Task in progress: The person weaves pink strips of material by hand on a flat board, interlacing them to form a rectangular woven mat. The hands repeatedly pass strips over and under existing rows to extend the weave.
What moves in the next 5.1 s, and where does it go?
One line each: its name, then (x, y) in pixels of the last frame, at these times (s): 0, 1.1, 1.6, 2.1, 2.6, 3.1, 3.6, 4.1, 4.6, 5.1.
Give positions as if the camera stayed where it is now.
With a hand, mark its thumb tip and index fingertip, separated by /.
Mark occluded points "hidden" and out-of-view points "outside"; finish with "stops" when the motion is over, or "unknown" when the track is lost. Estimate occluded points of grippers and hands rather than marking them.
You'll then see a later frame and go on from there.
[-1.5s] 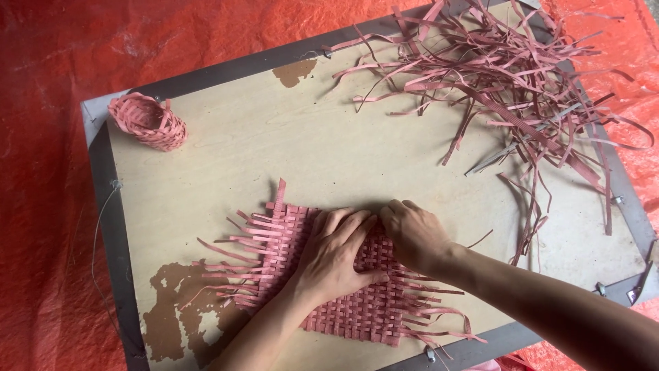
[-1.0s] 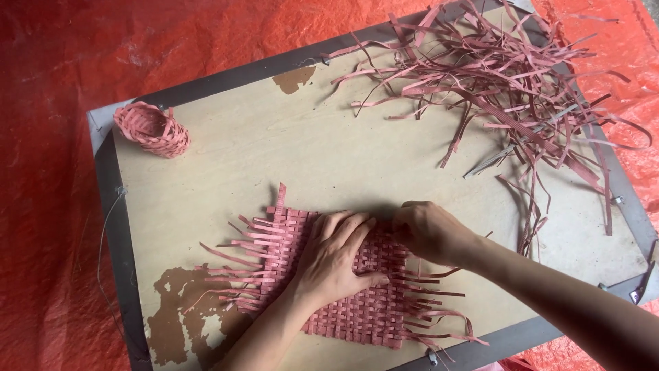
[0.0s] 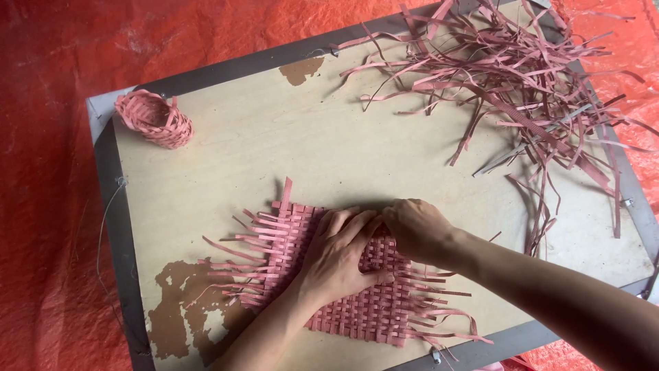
left hand: (397, 282)/(378, 223) (398, 281)/(379, 220) (401, 281)/(379, 220) (381, 228)/(375, 230) (377, 225)/(372, 229) (368, 217)/(372, 223) (373, 225)/(368, 230) (371, 223)/(368, 220) (346, 213)/(362, 211) (348, 226)/(362, 206)
right hand: (400, 232)/(397, 236) (400, 232)/(397, 228) (402, 231)/(395, 226) (411, 226)/(402, 224) (415, 227)/(401, 223) (407, 232)/(406, 219) (402, 228)/(402, 217) (403, 227)/(402, 213) (374, 224)/(366, 223) (369, 219)/(367, 220)

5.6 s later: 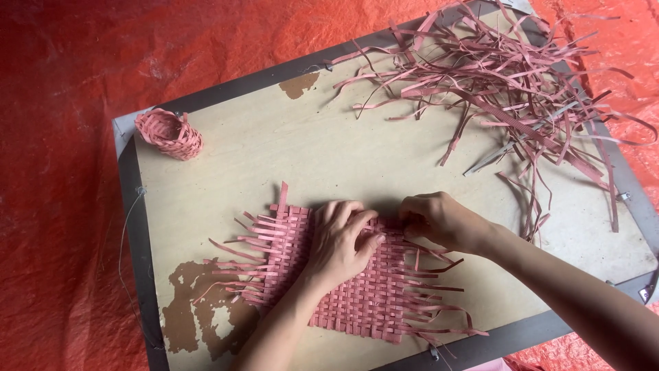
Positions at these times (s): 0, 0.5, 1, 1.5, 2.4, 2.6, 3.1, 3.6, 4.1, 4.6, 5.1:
pink woven mat: (338, 274) (338, 272) (339, 271) (340, 273) (336, 274) (337, 276) (335, 276) (332, 277) (324, 279) (358, 308) (371, 307)
left hand: (380, 237)/(372, 217) (383, 236)/(377, 216) (388, 234)/(379, 218) (391, 235)/(383, 219) (367, 226)/(371, 220) (362, 226)/(372, 217) (358, 248)/(359, 229) (362, 253)/(355, 216) (357, 251)/(341, 224) (360, 255)/(360, 251) (367, 260)/(370, 260)
right hand: (406, 231)/(402, 223) (408, 227)/(401, 218) (406, 225)/(402, 217) (402, 228)/(399, 219) (400, 235)/(393, 220) (399, 237)/(392, 222) (390, 238)/(382, 228) (366, 232)/(363, 231) (359, 234)/(365, 233) (367, 251)/(353, 244) (370, 256)/(367, 252)

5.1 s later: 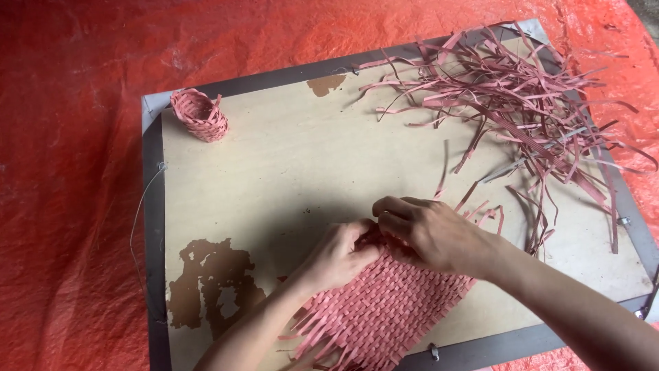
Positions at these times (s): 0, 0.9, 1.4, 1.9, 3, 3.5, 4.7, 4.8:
left hand: (383, 248)/(384, 249) (382, 249)/(381, 251) (375, 256)/(380, 256) (381, 257)/(379, 258) (388, 260)/(380, 261) (377, 256)/(381, 257) (378, 257)/(372, 266) (377, 258)/(371, 266)
right hand: (387, 243)/(383, 240) (387, 237)/(392, 236) (380, 237)/(391, 237) (392, 247)/(394, 241) (397, 239)/(385, 244) (394, 246)/(384, 243) (394, 254)/(404, 254) (396, 250)/(407, 254)

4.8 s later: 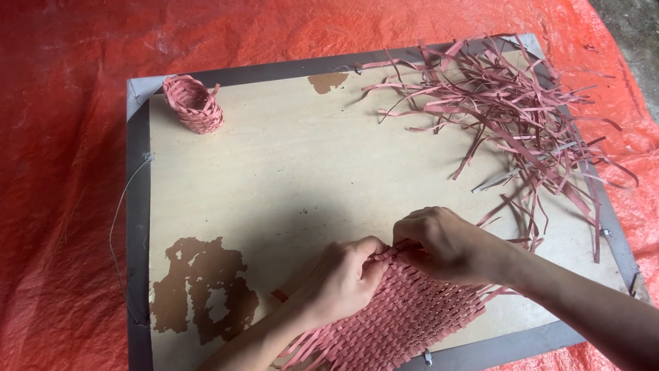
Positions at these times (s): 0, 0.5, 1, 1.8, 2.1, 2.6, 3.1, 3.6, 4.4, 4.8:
pink woven mat: (389, 308) (390, 303) (388, 293) (393, 296) (393, 301) (389, 304) (390, 307) (381, 305) (342, 236) (344, 238)
left hand: (382, 261)/(376, 269) (384, 256)/(384, 261) (377, 254)/(379, 252) (385, 252)/(385, 259) (389, 256)/(388, 261) (389, 258)/(387, 262) (389, 260)/(390, 265) (378, 254)/(380, 262) (372, 183)/(374, 188) (399, 189)/(404, 188)
right hand: (400, 254)/(411, 257) (401, 244)/(414, 250) (418, 215)/(404, 217) (410, 242)/(407, 231) (415, 250)/(411, 244) (402, 258)/(405, 252) (398, 267)/(404, 260) (394, 247)/(392, 244) (439, 186)/(417, 171) (440, 188)/(427, 179)

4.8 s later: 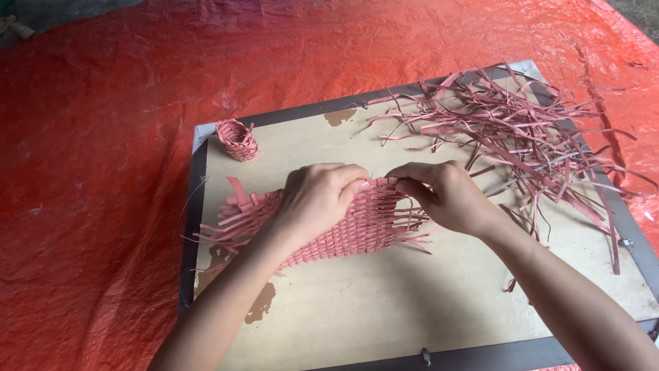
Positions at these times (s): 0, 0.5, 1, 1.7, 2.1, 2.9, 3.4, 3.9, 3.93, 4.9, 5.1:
pink woven mat: (323, 223) (329, 235) (328, 232) (330, 231) (323, 222) (319, 230) (317, 273) (309, 265) (310, 264) (312, 270) (314, 271)
left hand: (361, 183)/(368, 184) (371, 192)/(378, 196) (370, 188)/(375, 195) (376, 208)/(383, 195) (374, 192)/(378, 184) (354, 183)/(375, 186) (357, 243)/(377, 250) (372, 300)/(371, 278) (372, 302)/(372, 276) (379, 297)/(369, 263) (380, 307)/(372, 265)
right hand: (400, 184)/(391, 178) (395, 208)/(385, 195) (399, 190)/(384, 187) (403, 212)/(394, 191) (416, 204)/(409, 191) (438, 188)/(433, 189) (405, 280)/(388, 289) (386, 269)/(378, 275) (384, 268)/(378, 275) (382, 268)/(389, 270) (383, 263)/(390, 260)

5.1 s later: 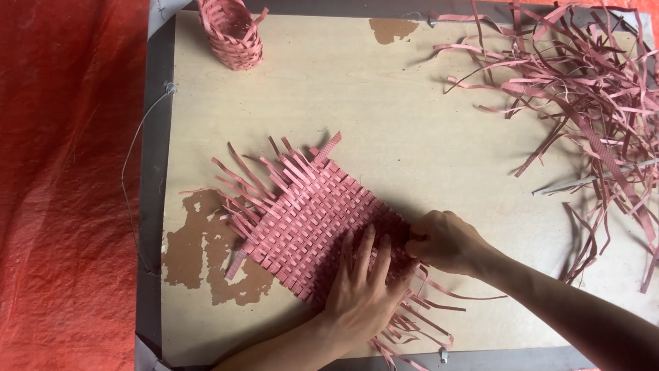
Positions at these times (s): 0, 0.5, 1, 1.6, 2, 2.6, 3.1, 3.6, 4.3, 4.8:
pink woven mat: (332, 244) (331, 243) (327, 242) (328, 241) (332, 242) (378, 272) (431, 334) (430, 329) (446, 345) (453, 343)
left hand: (408, 298)/(418, 258) (407, 307)/(415, 258) (412, 292)/(413, 262) (412, 293)/(414, 262) (373, 258)/(405, 230) (434, 213)/(429, 209) (446, 259)/(455, 245) (441, 273)/(452, 252) (447, 273)/(456, 263) (460, 272)/(463, 264)
right hand: (420, 249)/(435, 251) (414, 247)/(432, 251) (415, 247)/(426, 260) (416, 245)/(422, 256) (413, 243)/(414, 251) (473, 241)/(461, 239) (479, 264)/(486, 262) (465, 252)/(472, 246) (477, 270)/(487, 258) (485, 261)/(485, 253)

